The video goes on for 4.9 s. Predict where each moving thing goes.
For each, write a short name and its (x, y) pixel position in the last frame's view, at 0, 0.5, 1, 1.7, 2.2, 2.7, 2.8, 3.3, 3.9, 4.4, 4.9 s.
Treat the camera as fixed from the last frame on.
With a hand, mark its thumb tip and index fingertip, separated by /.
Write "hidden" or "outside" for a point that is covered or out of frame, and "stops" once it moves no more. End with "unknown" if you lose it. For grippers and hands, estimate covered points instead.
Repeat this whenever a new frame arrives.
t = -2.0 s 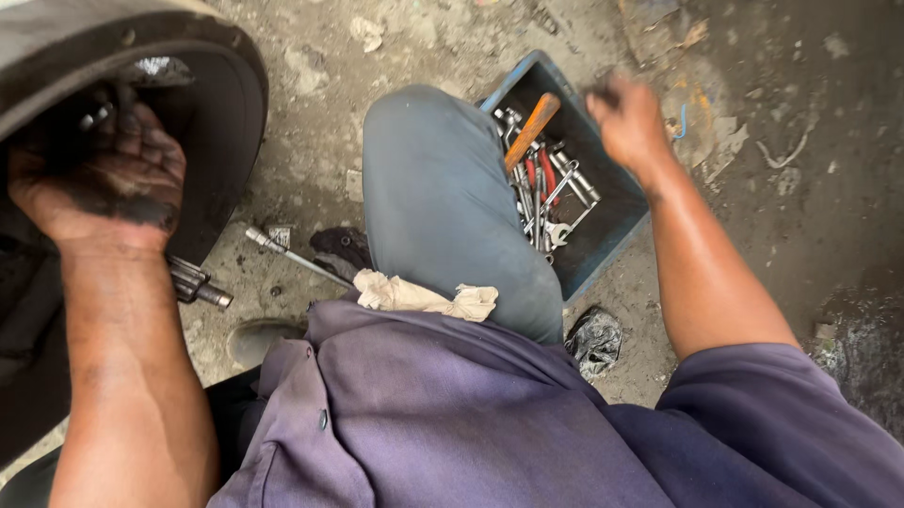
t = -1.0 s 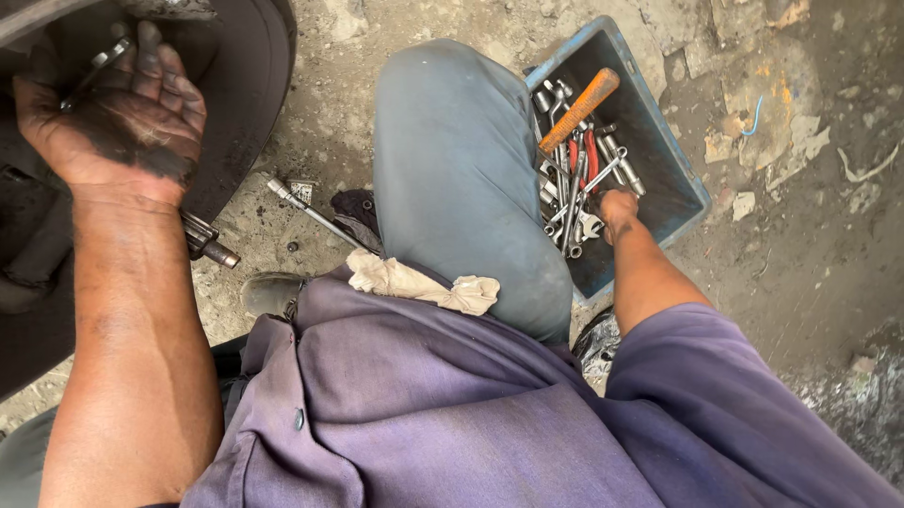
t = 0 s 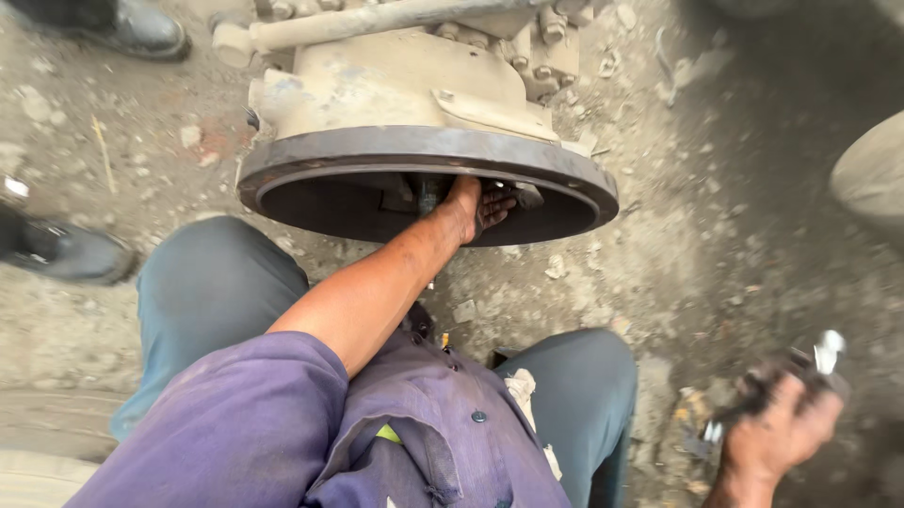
long silver double-ended ring wrench: (774, 391) (543, 228) (542, 226) (552, 230) (571, 214) (565, 194) (557, 190) (535, 201) (562, 241) (567, 258) (565, 268)
left hand: (478, 166)/(505, 183) (496, 170)/(517, 181) (502, 169)/(518, 182) (515, 167)/(527, 178) (517, 148)/(530, 149) (521, 142)/(532, 143) (518, 141)/(528, 140) (516, 130)/(528, 128) (533, 145)/(545, 144) (543, 136)/(554, 137) (545, 130)/(557, 131)
right hand: (768, 379)/(760, 373) (553, 235)/(546, 258) (548, 226)/(545, 241) (568, 246)/(567, 259) (591, 231)/(583, 241) (588, 212)/(590, 221) (577, 209)/(582, 218) (543, 220)/(539, 232) (571, 292)/(559, 299) (577, 296)/(571, 303) (579, 302)/(574, 308)

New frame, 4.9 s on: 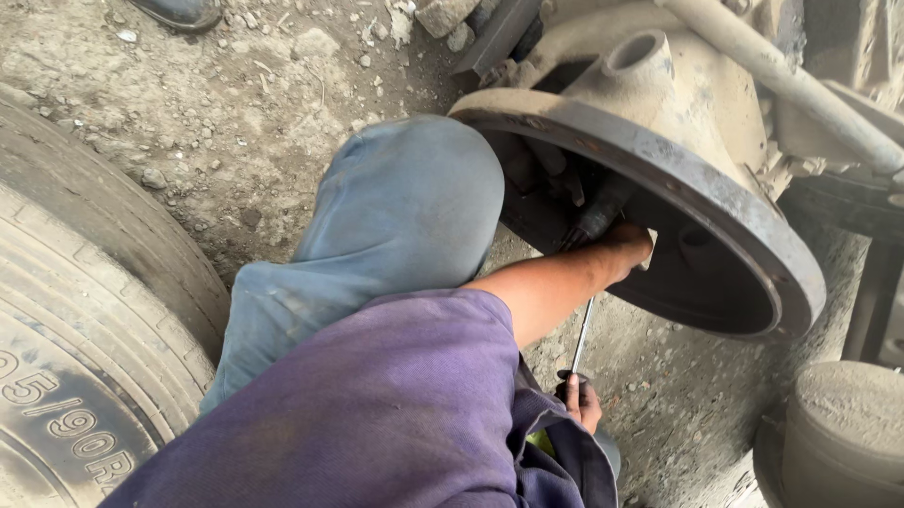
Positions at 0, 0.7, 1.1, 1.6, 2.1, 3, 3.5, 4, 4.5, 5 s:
long silver double-ended ring wrench: (581, 343) (589, 346) (591, 348) (593, 341) (594, 343) (618, 303) (607, 291) (622, 294) (659, 286) (639, 290)
left hand: (643, 227)/(650, 236) (645, 224)/(652, 233) (649, 222)/(657, 233) (646, 221)/(653, 231) (647, 218)/(655, 230) (625, 230)/(629, 241) (625, 238)/(624, 241) (648, 240)/(644, 244) (640, 223)/(655, 236) (635, 221)/(642, 230)
right hand: (575, 378)/(564, 377) (579, 384)/(568, 382) (579, 388)/(568, 387) (584, 380)/(570, 378) (586, 379)/(571, 378) (617, 335)/(605, 331) (607, 315)/(599, 318) (618, 317)/(610, 322) (664, 315)/(663, 332) (650, 319)/(644, 324)

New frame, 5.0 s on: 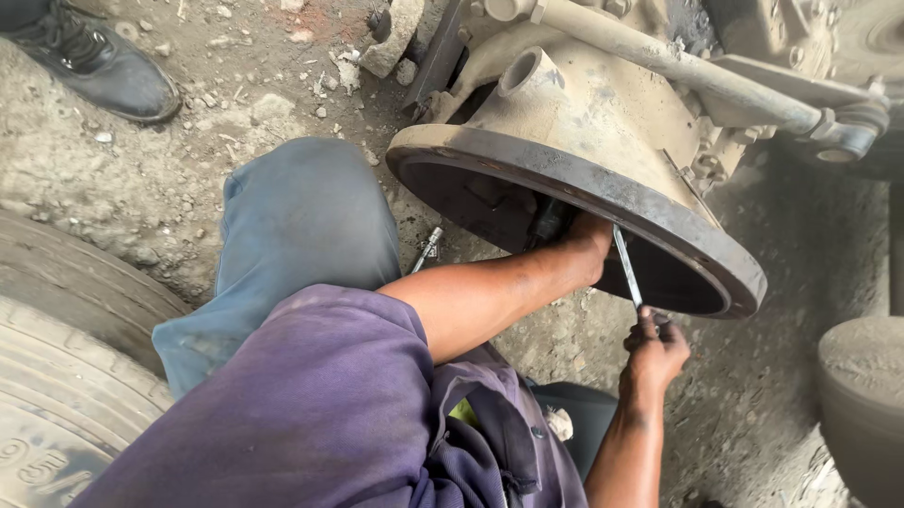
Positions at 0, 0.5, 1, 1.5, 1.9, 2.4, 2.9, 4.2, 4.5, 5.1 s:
long silver double-ended ring wrench: (631, 282) (630, 340) (599, 365) (595, 366) (582, 369) (573, 355) (579, 341) stops
left hand: (616, 211)/(627, 219) (630, 230)/(622, 233) (639, 227)/(637, 231) (631, 221)/(634, 222) (611, 223)/(616, 226) (591, 209)/(597, 218) (585, 209)/(582, 213) (571, 204)/(569, 215) (568, 200)/(563, 211) (579, 201)/(571, 214)
right hand: (648, 311)/(643, 317) (659, 378)/(643, 381) (632, 402)/(621, 410) (628, 402)/(618, 414) (615, 405)/(608, 411) (605, 391)/(599, 402) (605, 375)/(595, 378) (604, 378)/(592, 378) stops

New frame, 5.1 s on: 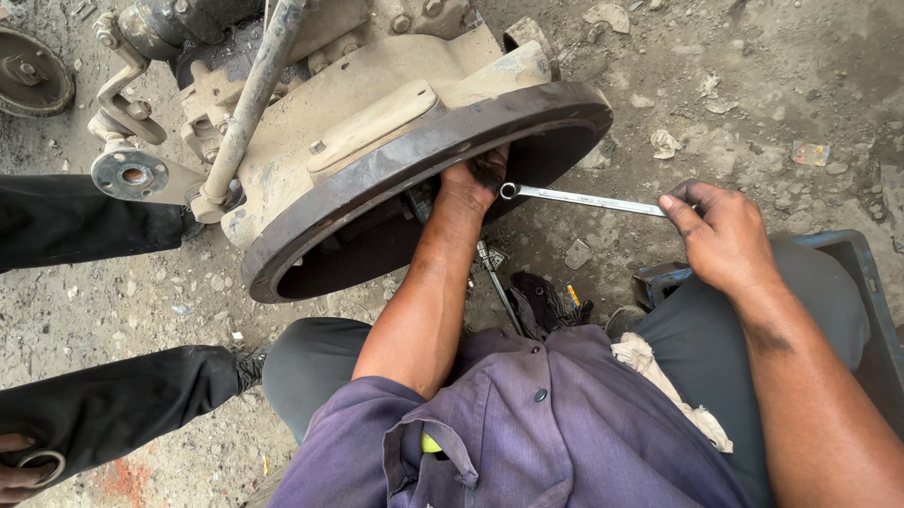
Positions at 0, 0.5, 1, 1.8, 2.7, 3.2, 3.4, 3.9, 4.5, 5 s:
long silver double-ended ring wrench: (600, 202) (583, 166) (575, 149) (562, 149) (574, 138) (571, 146) (572, 144) (571, 138) (580, 140) (569, 133)
left hand: (456, 125)/(482, 125) (461, 133)/(481, 130) (454, 125)/(479, 116) (461, 129)/(486, 127) (471, 131)/(488, 127) (467, 135)/(488, 132) (476, 133)/(491, 131) (472, 122)/(483, 120) (474, 124)/(488, 120) (465, 112)/(481, 107)
right hand: (664, 202)/(670, 204) (645, 174)/(651, 178) (613, 153)/(620, 155) (600, 148)/(605, 150) (609, 138)/(613, 136) (609, 142)/(613, 137) (612, 143)/(616, 139) (613, 135)/(614, 132) (619, 136)/(622, 131) (615, 132)/(615, 127)

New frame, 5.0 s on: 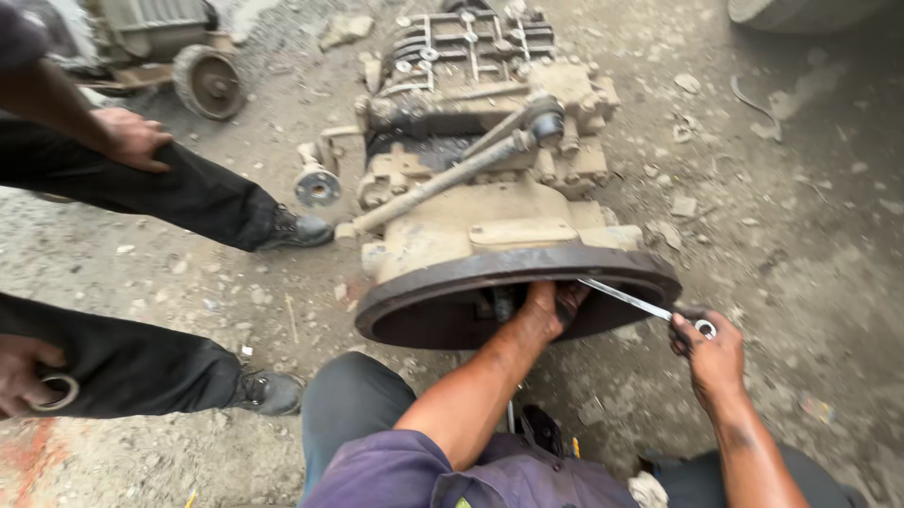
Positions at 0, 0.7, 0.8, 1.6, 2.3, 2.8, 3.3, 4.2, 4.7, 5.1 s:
long silver double-ended ring wrench: (638, 303) (649, 310) stops
left hand: (558, 257)/(571, 259) (564, 270)/(574, 271) (565, 269)/(575, 272) (565, 270)/(576, 272) (575, 276)/(582, 276) (568, 276)/(580, 278) (572, 277)/(584, 281) (565, 273)/(579, 276) (564, 276)/(579, 277) (557, 275)/(576, 277)

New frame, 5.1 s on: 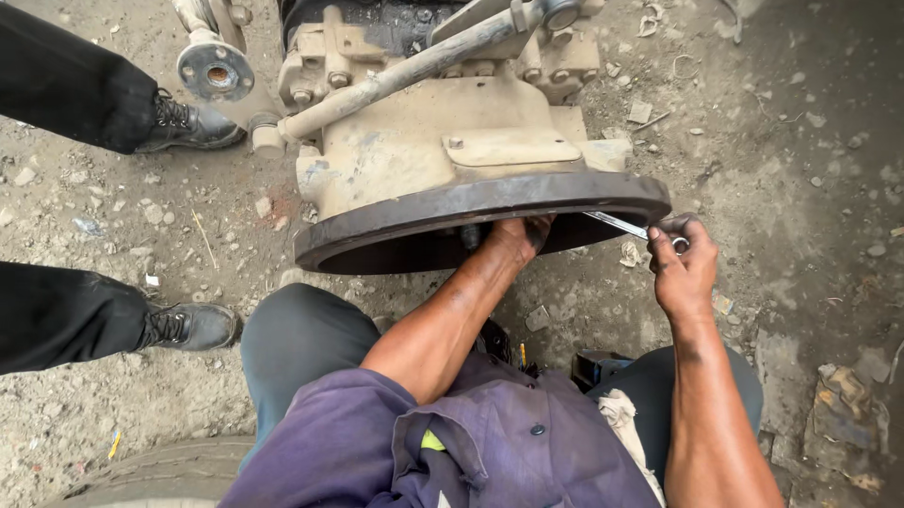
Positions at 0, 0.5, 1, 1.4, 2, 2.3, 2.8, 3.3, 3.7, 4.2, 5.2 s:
long silver double-ended ring wrench: (621, 224) (608, 221) (586, 231) (619, 249) (631, 253) (643, 250) (633, 252) (629, 253) (628, 255) (632, 247) (589, 229)
left hand: (517, 179)/(538, 183) (488, 179)/(523, 177) (492, 182)/(520, 178) (525, 190)/(547, 199) (519, 209)/(531, 203) (512, 199)/(530, 201) (505, 197)/(519, 201) (511, 181)/(516, 187) (510, 177)/(521, 183) (511, 176)/(522, 178) (536, 173)/(539, 176)
right hand: (650, 231)/(657, 234) (641, 224)/(657, 229) (623, 242)/(628, 237) (668, 271)/(663, 266) (688, 278)/(681, 268) (699, 276)/(692, 267) (689, 273)/(681, 266) (684, 275)/(677, 268) (683, 274)/(676, 266) (683, 270)/(680, 262) (620, 249)/(616, 254)

